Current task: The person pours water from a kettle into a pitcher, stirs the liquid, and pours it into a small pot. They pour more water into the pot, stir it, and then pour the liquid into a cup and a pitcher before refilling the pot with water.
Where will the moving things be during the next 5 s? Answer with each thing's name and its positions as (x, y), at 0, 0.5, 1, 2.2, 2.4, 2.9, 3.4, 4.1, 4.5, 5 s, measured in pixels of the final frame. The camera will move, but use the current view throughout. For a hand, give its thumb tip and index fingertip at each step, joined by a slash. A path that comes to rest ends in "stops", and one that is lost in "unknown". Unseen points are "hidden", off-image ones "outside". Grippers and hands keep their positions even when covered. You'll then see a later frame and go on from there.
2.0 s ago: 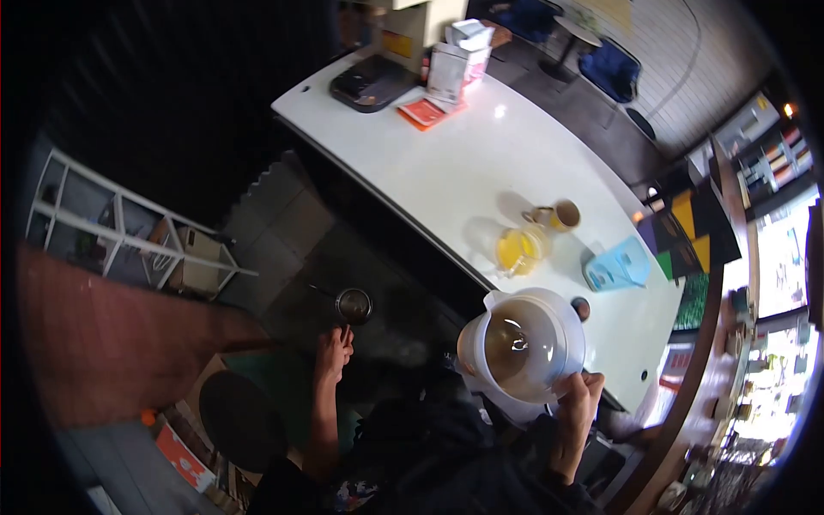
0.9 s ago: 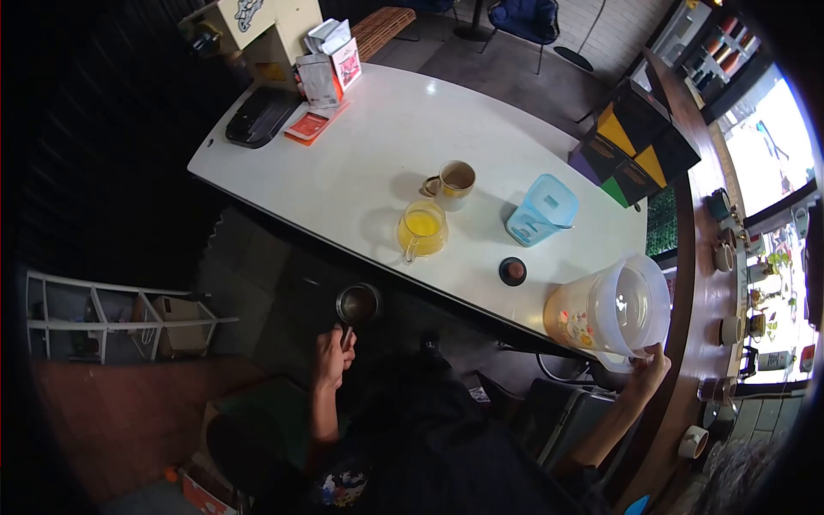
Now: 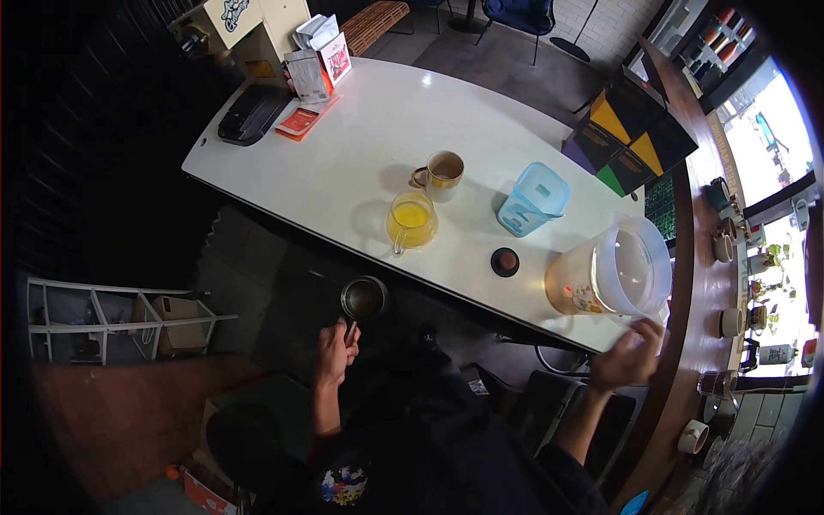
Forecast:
black gooseneck kettle: (364, 297) (375, 301) (382, 302) (418, 297) (438, 286) (460, 250) (464, 243) (468, 240) stops
black kettle lid with brown knob: (505, 261) (503, 261) (430, 289) (417, 294) (439, 283) (462, 245) (463, 238) (467, 235) stops
left hand: (338, 315)/(355, 340) (347, 318)/(363, 346) (355, 319)/(370, 347) (389, 309)/(404, 341) (409, 296)/(420, 329) (436, 258)/(446, 284) (440, 255)/(451, 276) (444, 256)/(456, 272) (447, 258)/(457, 276) (450, 259)/(460, 278)
right hand: (629, 326)/(634, 323) (501, 267)/(512, 253) (432, 304)/(433, 278) (425, 322)/(425, 285) (447, 317)/(446, 272) (466, 275)/(471, 231) (466, 266)/(469, 224) (468, 260)/(470, 220) stops

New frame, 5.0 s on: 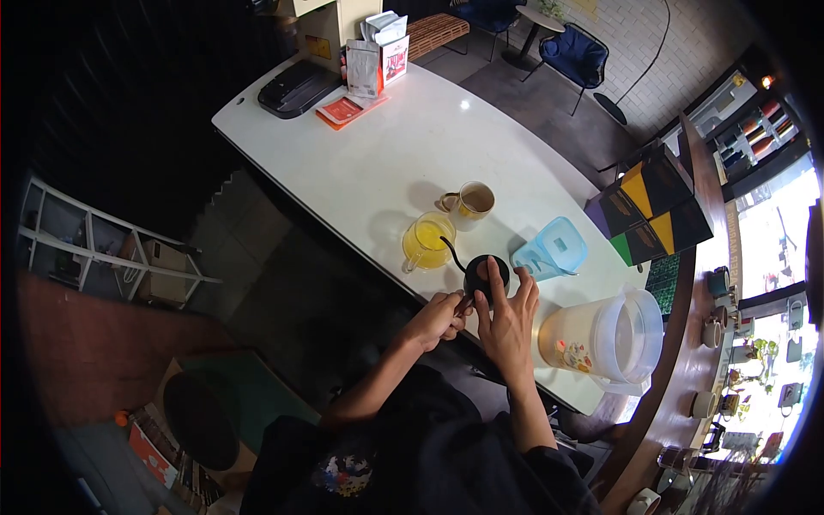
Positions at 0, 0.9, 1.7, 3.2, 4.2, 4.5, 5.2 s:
black gooseneck kettle: (487, 278) (482, 278) (483, 277) (516, 245) (529, 238) (533, 237) (527, 244)
black kettle lid with brown knob: (488, 274) (489, 279) (488, 278) (518, 244) (531, 236) (535, 235) (528, 242)
left hand: (460, 289)/(466, 310) (461, 292)/(473, 312) (420, 306)/(421, 307) (400, 239)/(391, 255) (401, 240)/(387, 256) (404, 247)/(389, 262) (396, 240)/(382, 257)
right hand: (481, 296)/(496, 261) (466, 295)/(504, 271) (454, 298)/(502, 279) (498, 288)/(527, 233) (521, 290)/(532, 222) (523, 290)/(536, 222) (518, 297)/(527, 230)

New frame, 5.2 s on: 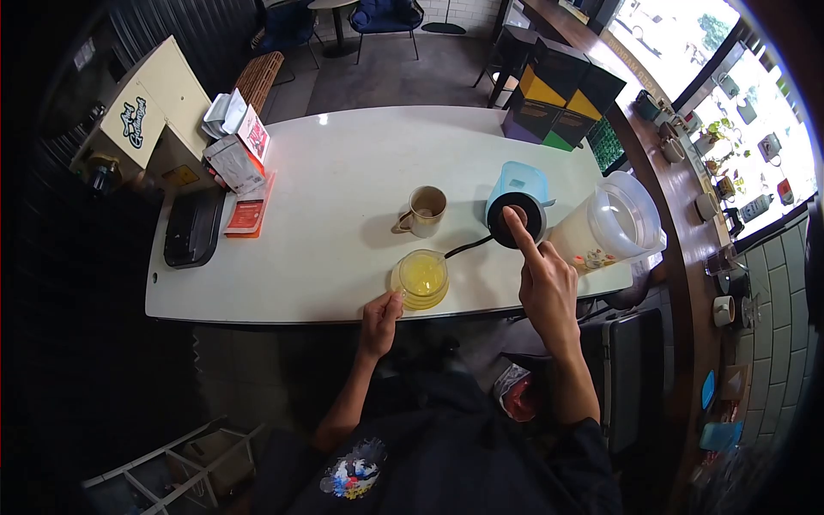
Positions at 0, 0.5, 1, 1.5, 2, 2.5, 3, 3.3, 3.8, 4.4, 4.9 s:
black gooseneck kettle: (515, 220) (508, 222) (510, 220) (519, 215) (528, 209) (528, 211) (534, 207) (523, 215) (524, 212) (523, 211) (508, 217)
black kettle lid with brown knob: (515, 218) (507, 220) (508, 219) (516, 213) (524, 209) (524, 211) (532, 208) (521, 215) (521, 212) (519, 212) (504, 221)
right hand: (536, 263)/(512, 212) (531, 266)/(503, 213) (532, 266)/(503, 214) (541, 260)/(511, 208) (548, 256)/(520, 205) (550, 258)/(518, 208) (554, 256)/(528, 204) (546, 261)/(515, 211) (547, 257)/(517, 209) (548, 260)/(514, 209) (533, 263)/(498, 218)

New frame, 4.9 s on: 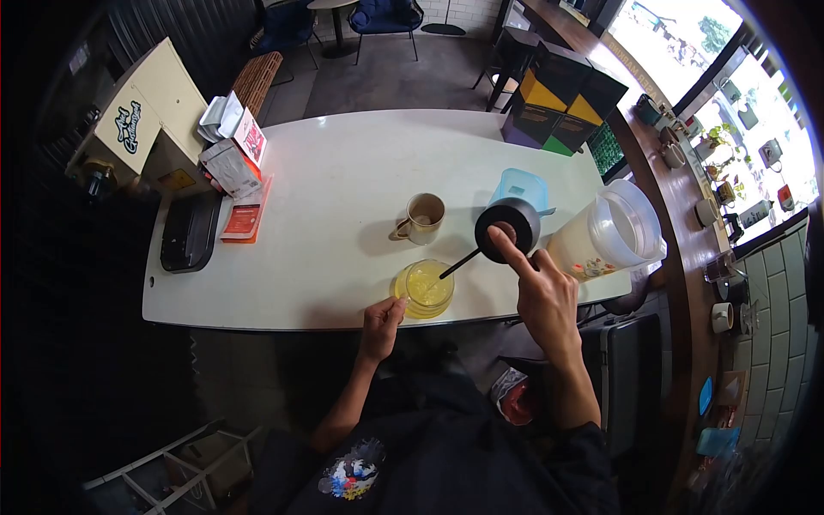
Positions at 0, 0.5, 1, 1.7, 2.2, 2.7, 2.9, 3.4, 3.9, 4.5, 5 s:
black gooseneck kettle: (507, 229) (503, 232) (508, 230) (498, 240) (520, 230) (527, 229) (506, 247) (517, 244) (519, 241) (514, 244) (526, 234)
black kettle lid with brown knob: (503, 233) (497, 236) (503, 232) (492, 243) (514, 232) (521, 232) (498, 251) (509, 249) (510, 246) (504, 249) (516, 241)
right hand: (533, 275)/(497, 231) (528, 277)/(491, 231) (535, 274)/(498, 227) (525, 283)/(487, 240) (544, 273)/(507, 230) (547, 274)/(516, 229) (531, 289)/(492, 250) (539, 289)/(502, 248) (540, 288)/(502, 246) (535, 290)/(497, 249) (545, 285)/(508, 241)

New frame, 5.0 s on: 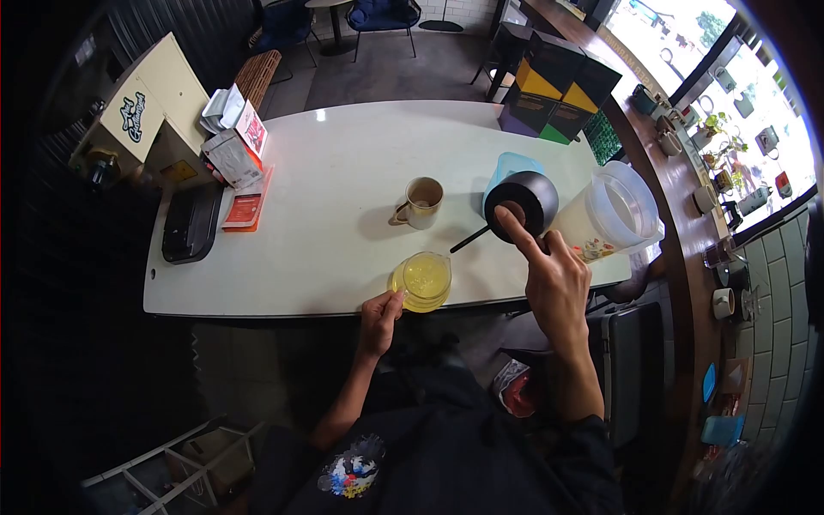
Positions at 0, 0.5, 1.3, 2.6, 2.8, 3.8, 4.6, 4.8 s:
black gooseneck kettle: (521, 206) (512, 210) (508, 220) (509, 220) (522, 210) (493, 211) (492, 202) (485, 205)
black kettle lid with brown knob: (512, 212) (501, 218) (497, 230) (498, 230) (509, 223) (480, 236) (478, 232) (471, 234)
right hand: (542, 257)/(504, 211) (533, 262)/(490, 219) (530, 269)/(489, 232) (531, 270)/(489, 232) (541, 262)/(501, 222) (523, 262)/(471, 238) (511, 253)/(466, 238) (507, 254)/(462, 240)

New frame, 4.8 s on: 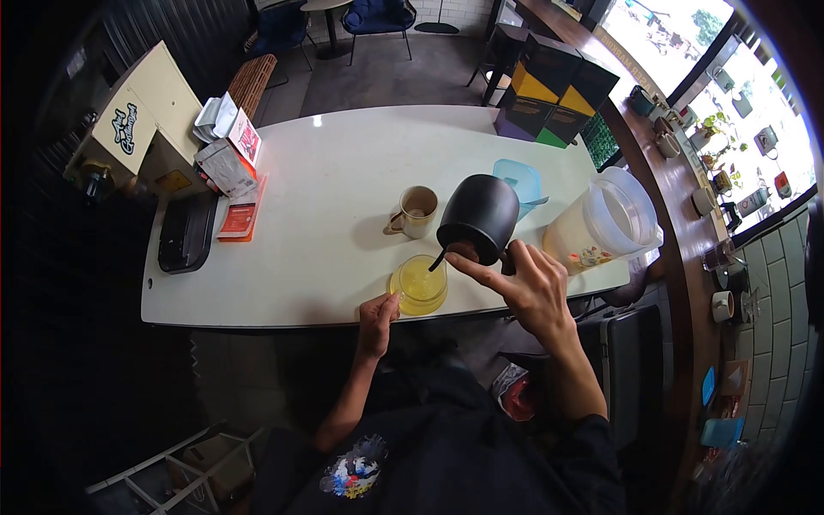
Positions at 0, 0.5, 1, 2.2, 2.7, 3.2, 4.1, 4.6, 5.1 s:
black gooseneck kettle: (479, 219) (467, 231) (471, 224) (456, 233) (472, 215) (462, 231) (470, 238) (499, 245) (523, 257)
black kettle lid with brown knob: (465, 248) (454, 258) (458, 251) (444, 260) (458, 249) (447, 260) (457, 265) (501, 241) (530, 252)
left hand: (394, 296)/(390, 316) (394, 290)/(389, 312) (394, 288)/(388, 310) (392, 288)/(390, 308) (393, 288)/(392, 308) (392, 287)/(388, 311) (395, 291)/(391, 314) (399, 293)/(396, 313) (405, 290)/(405, 309)
right hand: (502, 267)/(455, 255) (489, 275)/(446, 265) (491, 268)/(447, 256) (481, 278)/(434, 268) (493, 269)/(444, 256) (487, 276)/(437, 267) (491, 284)/(445, 272) (507, 280)/(503, 232) (532, 284)/(536, 241)

